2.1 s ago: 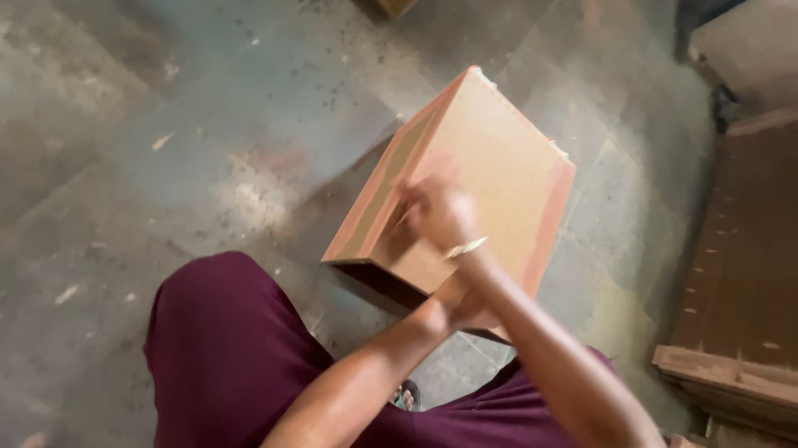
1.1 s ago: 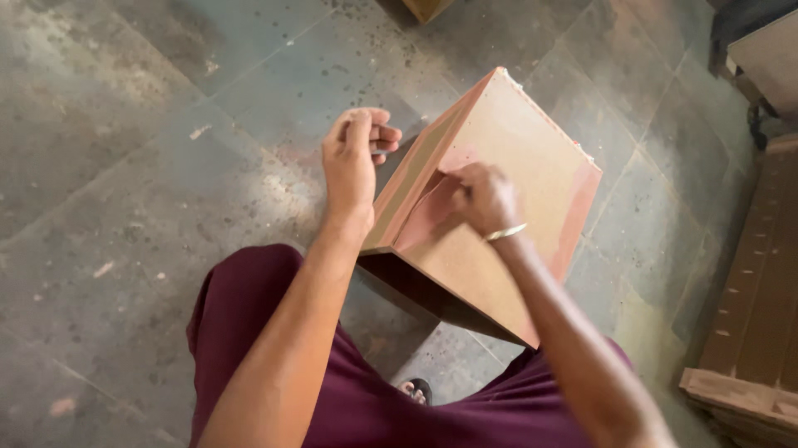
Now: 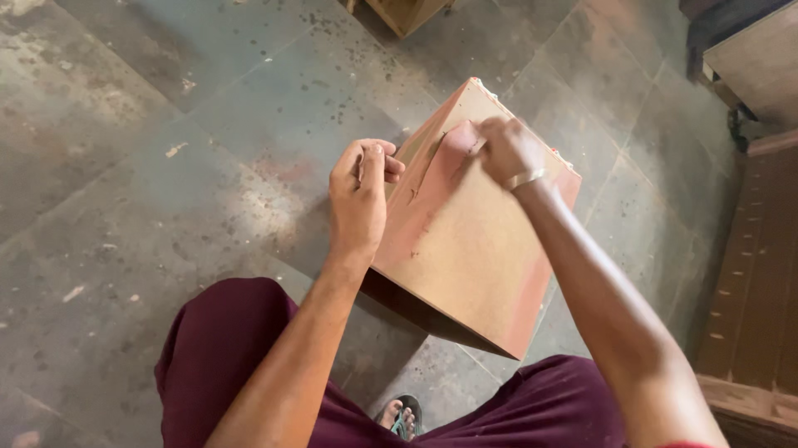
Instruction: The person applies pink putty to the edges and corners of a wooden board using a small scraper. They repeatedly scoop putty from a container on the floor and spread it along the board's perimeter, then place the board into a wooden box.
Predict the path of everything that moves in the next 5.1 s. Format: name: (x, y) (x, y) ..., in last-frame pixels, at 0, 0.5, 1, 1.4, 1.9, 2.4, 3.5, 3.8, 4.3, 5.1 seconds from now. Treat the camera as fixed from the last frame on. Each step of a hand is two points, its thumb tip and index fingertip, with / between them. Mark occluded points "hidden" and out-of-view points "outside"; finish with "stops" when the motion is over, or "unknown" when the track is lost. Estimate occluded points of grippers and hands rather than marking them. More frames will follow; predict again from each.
small flat putty scraper: (478, 139) (413, 200) (464, 142) (483, 116) (487, 112) (485, 122) (469, 177) (476, 127) (485, 113) (476, 159)
left hand: (374, 145)/(392, 154) (379, 157)/(385, 139) (500, 253)/(499, 238) (495, 268)/(496, 244) (495, 263)/(493, 243) (495, 262)/(493, 242) (493, 259)/(493, 243) (494, 261)/(492, 240) stops
right hand: (486, 147)/(473, 130) (422, 209)/(406, 192) (490, 160)/(452, 134) (486, 122)/(474, 109) (489, 120)/(490, 125) (496, 128)/(492, 131) (469, 188)/(453, 176) (477, 132)/(484, 137) (483, 120)/(489, 121) (477, 166)/(447, 148)

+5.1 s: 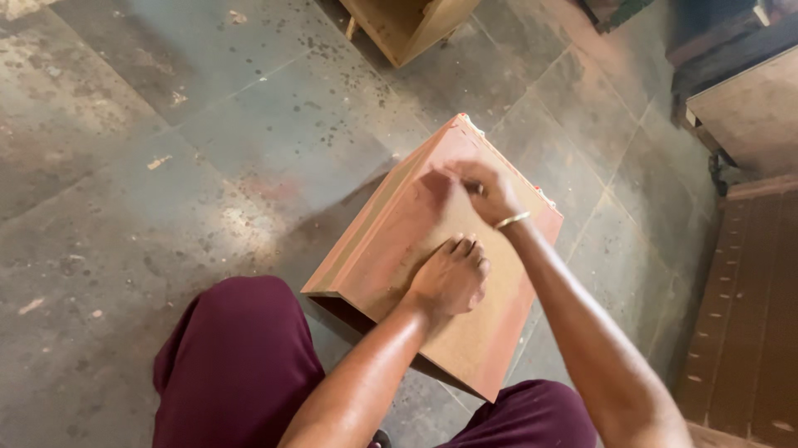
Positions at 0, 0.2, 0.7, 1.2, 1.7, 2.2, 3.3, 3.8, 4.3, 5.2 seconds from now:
small flat putty scraper: (461, 179) (401, 252) (472, 129) (389, 221) (394, 303) (416, 218) (494, 116) (477, 141) (472, 124) (485, 131)
left hand: (479, 287)/(478, 265) (476, 295)/(474, 273) (482, 282)/(478, 266) (480, 375)/(470, 368) (320, 155)/(341, 163) (339, 150)/(360, 158) (494, 231)/(490, 191) (490, 230)/(485, 189) (489, 236)/(487, 193) (506, 244)/(505, 200)
right hand: (461, 186)/(433, 166) (444, 250)/(414, 238) (475, 138)/(483, 142) (415, 229)/(399, 215) (428, 323)/(399, 303) (420, 226)/(413, 214) (494, 122)/(483, 103) (499, 164)/(484, 141) (482, 124)/(460, 114) (502, 130)/(475, 123)

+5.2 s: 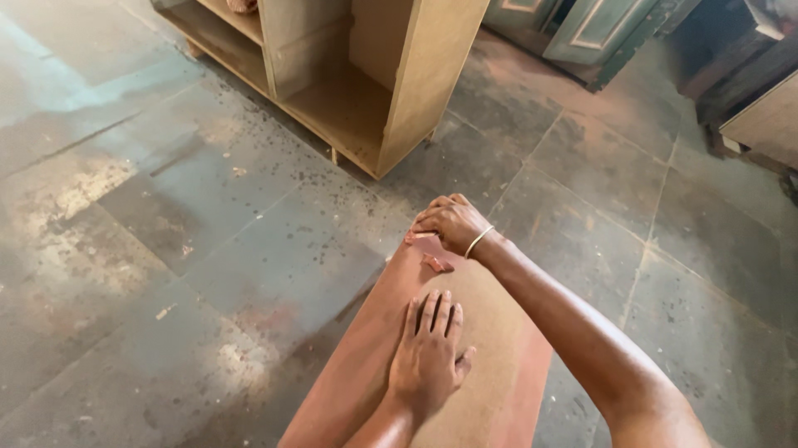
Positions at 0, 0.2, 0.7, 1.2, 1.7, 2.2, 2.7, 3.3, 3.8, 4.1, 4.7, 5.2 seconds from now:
small flat putty scraper: (426, 236) (421, 236) (421, 236) (441, 231) (439, 234) (389, 239) (428, 234) (427, 232) (431, 240) (423, 234) (431, 239) (431, 245)
right hand: (443, 230)/(415, 233) (452, 238)/(429, 240) (438, 226)/(408, 229) (459, 236)/(431, 228) (457, 229)/(439, 225) (390, 228)/(390, 226) (434, 230)/(415, 222) (441, 224)/(434, 219) (438, 234)/(416, 230) (435, 226)/(411, 220) (439, 240)/(417, 235) (451, 242)/(422, 240)

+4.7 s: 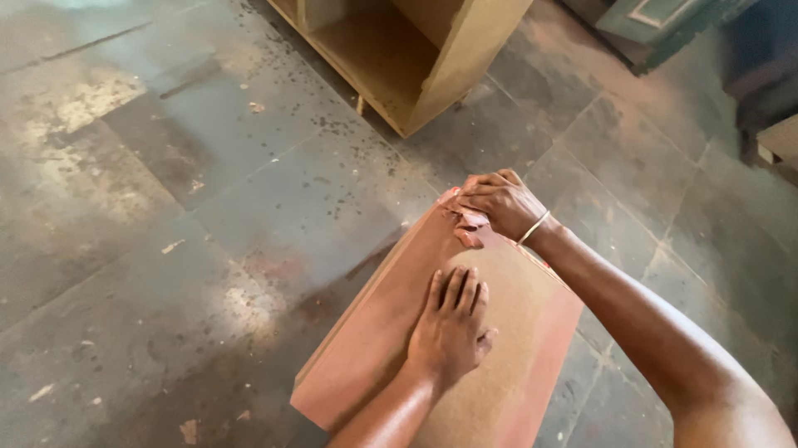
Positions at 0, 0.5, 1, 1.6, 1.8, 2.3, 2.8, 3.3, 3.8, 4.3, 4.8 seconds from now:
small flat putty scraper: (469, 213) (469, 219) (507, 238) (435, 190) (452, 192) (475, 225) (509, 222) (457, 228) (536, 244) (524, 227) (581, 299)
right hand: (477, 215)/(455, 206) (491, 220)/(459, 212) (525, 254)/(509, 245) (443, 181)/(435, 189) (456, 177)/(447, 184) (488, 231)/(462, 225) (524, 235)/(496, 218) (467, 238)/(456, 223) (538, 252)/(518, 238) (543, 237)/(519, 230) (612, 297)/(574, 288)

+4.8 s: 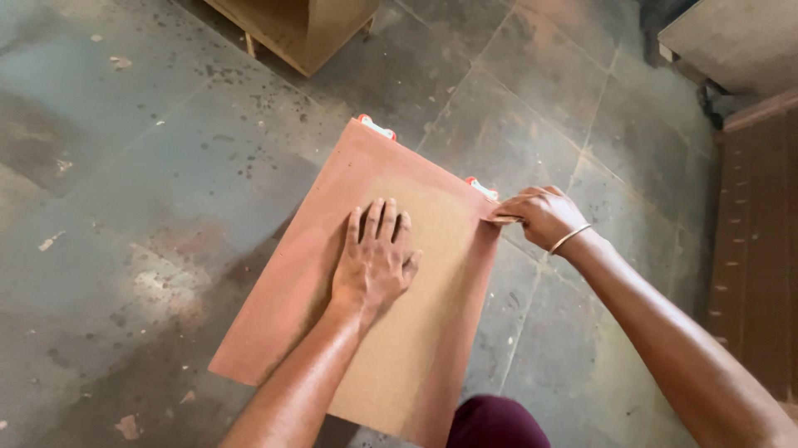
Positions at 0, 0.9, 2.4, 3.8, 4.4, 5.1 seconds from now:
wooden box with pink putty edges: (359, 289) (359, 289) (309, 258) (258, 240) stops
small flat putty scraper: (503, 219) (520, 234) (522, 227) (431, 253) (429, 201) (406, 214)
left hand: (415, 252)/(401, 209) (421, 259)/(405, 217) (172, 315)/(211, 317) (362, 215)/(359, 189) stops
right hand: (530, 213)/(496, 209) (528, 240)/(516, 229) (532, 238)/(530, 215) (450, 255)/(423, 249) (450, 208)/(417, 187) (419, 215)/(403, 205)

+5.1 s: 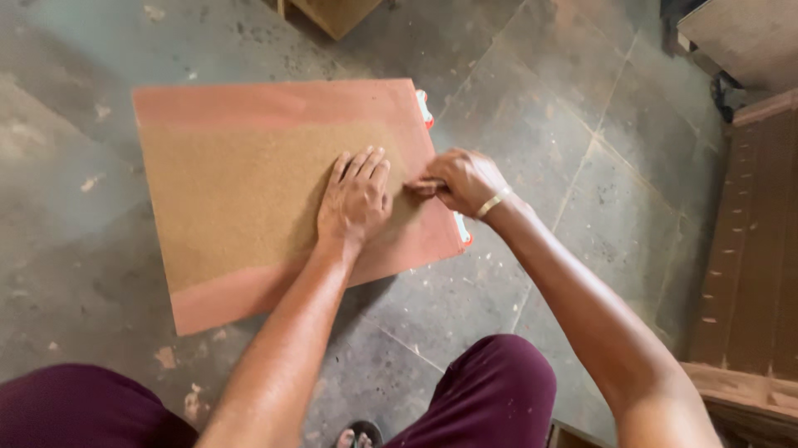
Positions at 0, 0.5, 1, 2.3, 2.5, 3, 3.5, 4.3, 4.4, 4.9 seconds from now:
small flat putty scraper: (425, 187) (480, 232) (403, 273) (435, 171) (447, 231) (478, 254) (445, 180) (445, 266) (447, 270) (464, 283)
left hand: (382, 189)/(383, 163) (380, 176)/(383, 152) (373, 165)/(382, 153) (376, 178)/(382, 163) (376, 177)/(382, 161) (378, 183)/(382, 166) (378, 181)/(383, 166) (376, 176)/(382, 166) stops
right hand: (438, 189)/(424, 178) (492, 247)/(473, 219) (414, 289)/(400, 268) (448, 175)/(429, 164) (468, 238)/(438, 228) (494, 260)/(466, 233) (458, 202)/(457, 195) (461, 278)/(451, 252) (458, 285)/(449, 257) (464, 291)/(465, 277)

